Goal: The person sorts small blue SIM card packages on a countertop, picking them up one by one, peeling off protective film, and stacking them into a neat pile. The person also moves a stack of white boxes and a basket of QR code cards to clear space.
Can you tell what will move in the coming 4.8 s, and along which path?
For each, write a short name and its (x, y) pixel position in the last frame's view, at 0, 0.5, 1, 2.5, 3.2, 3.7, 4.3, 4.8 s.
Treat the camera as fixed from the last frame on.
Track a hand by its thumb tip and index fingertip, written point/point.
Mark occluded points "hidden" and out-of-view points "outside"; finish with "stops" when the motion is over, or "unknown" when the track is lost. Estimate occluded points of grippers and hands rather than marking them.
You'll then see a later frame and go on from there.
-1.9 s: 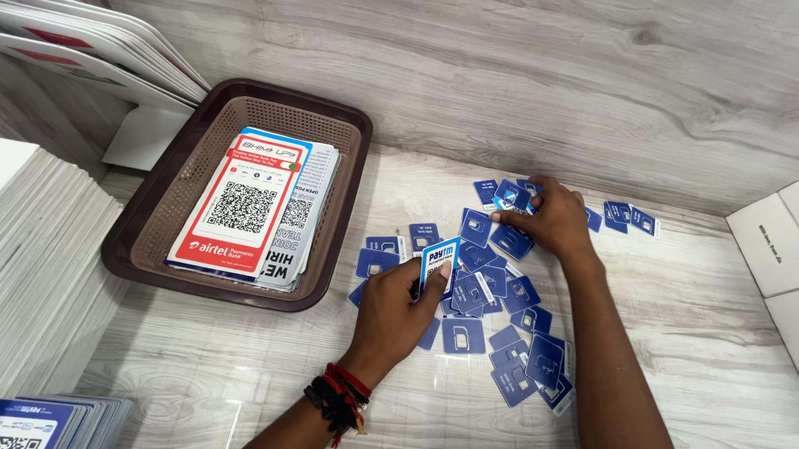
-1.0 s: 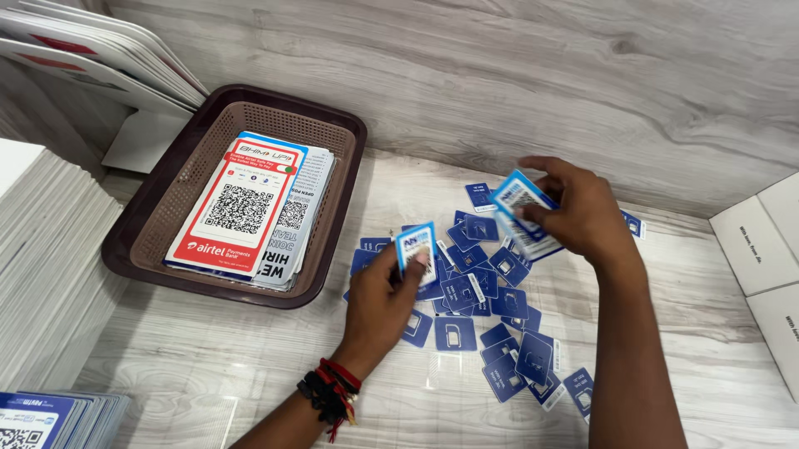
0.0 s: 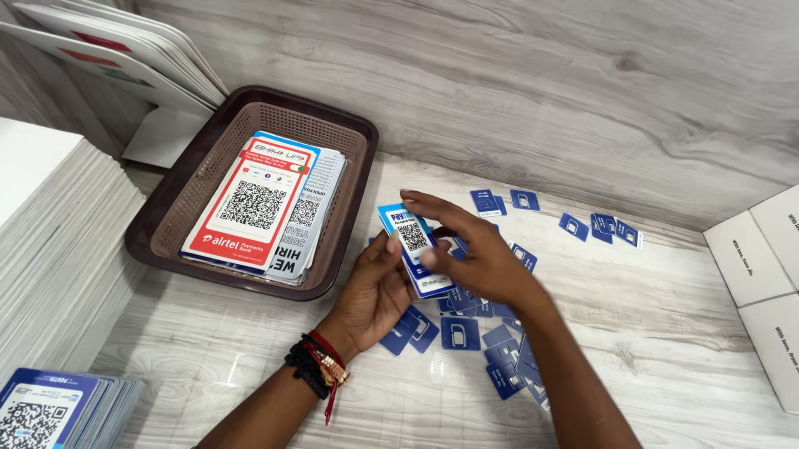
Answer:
Paytm QR card bunch: (416, 248) (426, 264) (426, 272) (77, 413) (63, 406) stops
stack of blue SIM cards: hidden hidden hidden hidden hidden (459, 281) (456, 295) (445, 292)
left hand: (394, 238)/(422, 225) (414, 256)/(440, 246) (405, 250)/(438, 243) (403, 222)/(451, 255) (395, 235)/(436, 248) (460, 321)/(439, 251) (458, 347)/(448, 284) (454, 337)/(427, 271)
right hand: (412, 257)/(404, 203) (433, 322)/(419, 223) (441, 328)/(409, 240) outside/(29, 352) (203, 399)/(263, 238) (485, 340)/(495, 257) (470, 341)/(461, 261) (465, 333)/(459, 252)

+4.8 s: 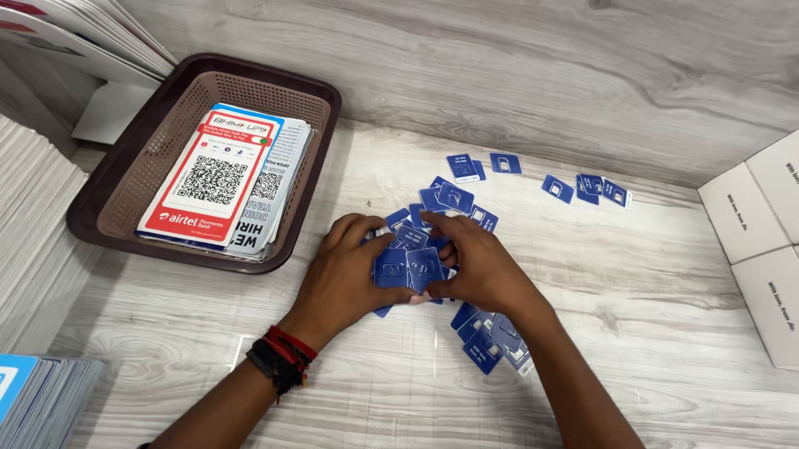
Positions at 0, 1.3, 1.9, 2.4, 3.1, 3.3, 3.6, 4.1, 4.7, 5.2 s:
stack of blue SIM cards: (407, 262) (426, 242) (418, 247) (420, 247) (405, 250) (404, 250) (406, 246) (418, 248) (415, 245) (411, 247)
left hand: (417, 307)/(389, 242) (410, 265)/(420, 211) (405, 258)/(408, 228) (401, 265)/(416, 237) (394, 245)/(384, 221) (399, 248)/(391, 219) (399, 252)/(393, 213) (395, 257)/(409, 224) (396, 251)/(406, 231) (390, 242)/(392, 241)
right hand: (428, 302)/(421, 220) (419, 263)/(428, 237) (418, 268)/(419, 241) (422, 262)/(414, 233) (421, 260)/(414, 231) (418, 266)/(413, 233) (413, 275)/(412, 234) (423, 259)/(412, 233) (416, 257)/(415, 231) (422, 255)/(424, 229)

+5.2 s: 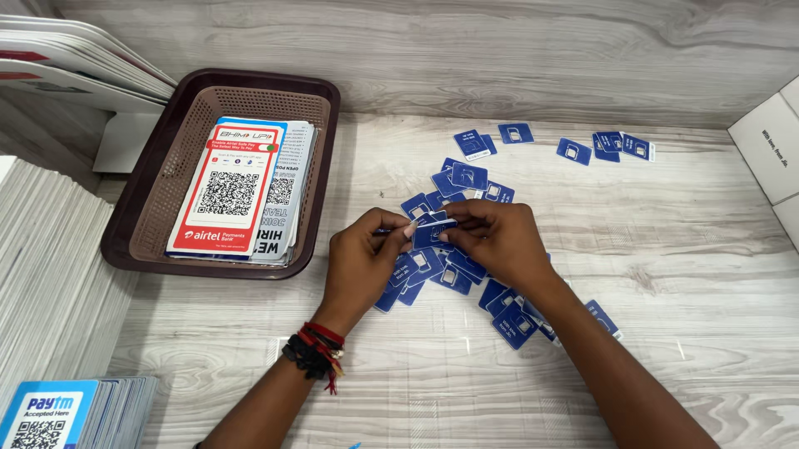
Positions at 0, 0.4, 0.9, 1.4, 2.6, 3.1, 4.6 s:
stack of blue SIM cards: (432, 231) (431, 229) (439, 234) (437, 226) (428, 249) (427, 260) (204, 430)
left hand: (410, 228)/(412, 227) (416, 234)/(421, 216) (422, 252)/(420, 239) (416, 248)/(422, 216) (420, 233)/(443, 205) (415, 247)/(428, 199) (393, 242)/(430, 230)
right hand: (444, 237)/(443, 211) (449, 236)/(433, 218) (450, 232)/(442, 218) (440, 234)/(436, 211) (441, 287)/(428, 227) (440, 290)/(421, 241) (271, 411)/(213, 379)

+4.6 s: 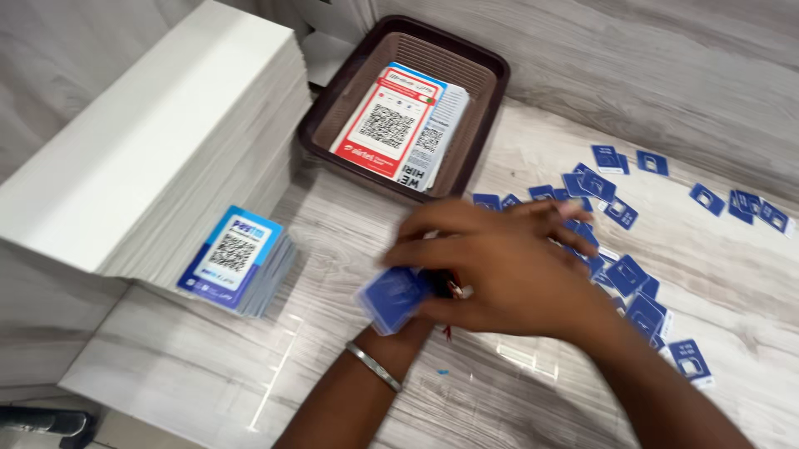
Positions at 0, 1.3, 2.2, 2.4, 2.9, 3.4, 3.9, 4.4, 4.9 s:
stack of blue SIM cards: (392, 298) (287, 308) (278, 312) (277, 313) (276, 312) (279, 309) (292, 309) stops
left hand: (554, 216)/(578, 222) (577, 238)/(582, 238) (575, 238)/(581, 241) (577, 240)/(580, 239) (579, 241)/(584, 242) (578, 241)/(586, 240) (572, 251)/(583, 244) (580, 260)/(589, 237) (621, 360)/(631, 293)
right hand: (426, 311)/(396, 264) (310, 319)/(290, 276) (307, 312)/(298, 293) (289, 321)/(293, 272) (288, 345)/(293, 285) (288, 340)/(298, 284) (479, 278)/(472, 209) (653, 343)/(651, 264) (639, 344)/(638, 278)

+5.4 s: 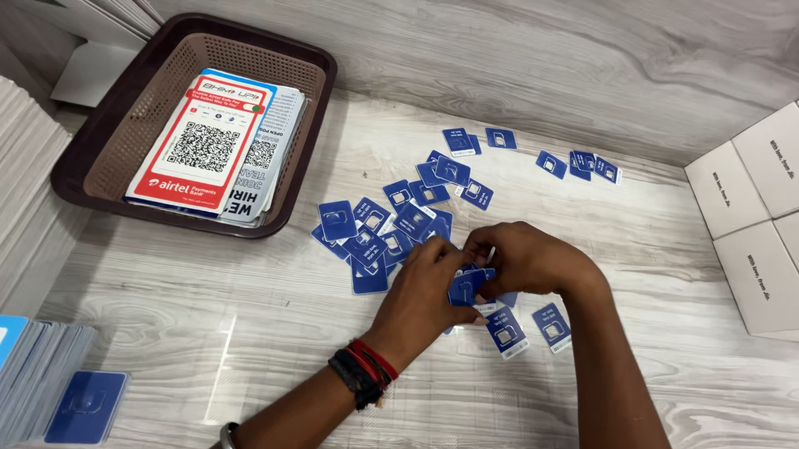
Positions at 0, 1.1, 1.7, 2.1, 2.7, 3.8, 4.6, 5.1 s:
stack of blue SIM cards: (471, 286) (451, 229) (448, 223) (446, 217) (432, 216) (418, 221) (438, 239) (441, 247)
left hand: (481, 328)/(472, 261) (429, 214)/(454, 230) (424, 214)/(446, 213) (412, 204)/(442, 199) (417, 207)/(449, 218) (403, 203)/(444, 217) (425, 216)/(465, 226) (434, 223)/(451, 200)
right hand: (487, 302)/(473, 265) (476, 220)/(471, 203) (479, 211)/(475, 200) (473, 215)/(468, 199) (441, 216)/(438, 207) (420, 233)/(428, 188) (434, 269)/(431, 183) (438, 292)/(421, 215)

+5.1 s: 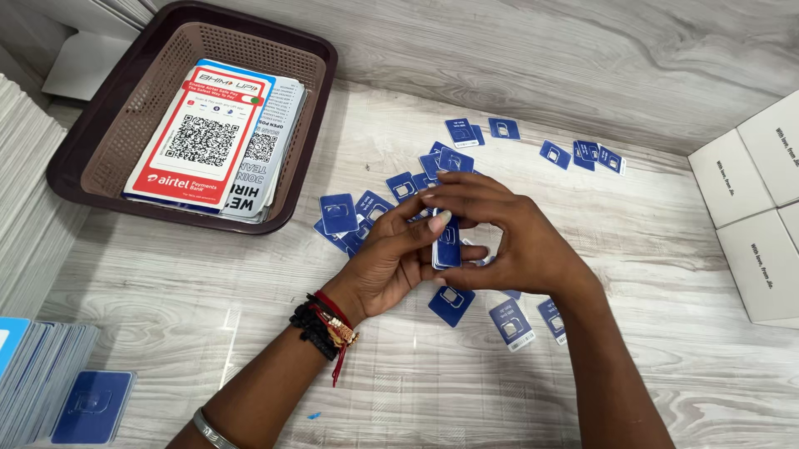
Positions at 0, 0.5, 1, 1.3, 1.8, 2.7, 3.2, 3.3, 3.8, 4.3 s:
stack of blue SIM cards: (446, 239) (444, 233) (453, 228) (448, 222) (440, 228) (208, 370) (49, 444) (55, 439) (48, 442) (48, 439)
left hand: (438, 215)/(455, 191) (432, 210)/(447, 181) (441, 216)/(449, 188) (436, 216)/(442, 181) (428, 203)/(444, 179) (398, 181)/(446, 184) (435, 196)/(470, 195) (435, 196)/(471, 196) (440, 201)/(476, 199) (443, 198)/(477, 202)
right hand: (444, 286)/(425, 207) (438, 274)/(434, 206) (447, 267)/(445, 203) (454, 265)/(450, 186) (449, 266)/(455, 183) (220, 408)/(216, 317) outside/(61, 402) outside/(71, 396) outside/(59, 395) outside/(53, 387)

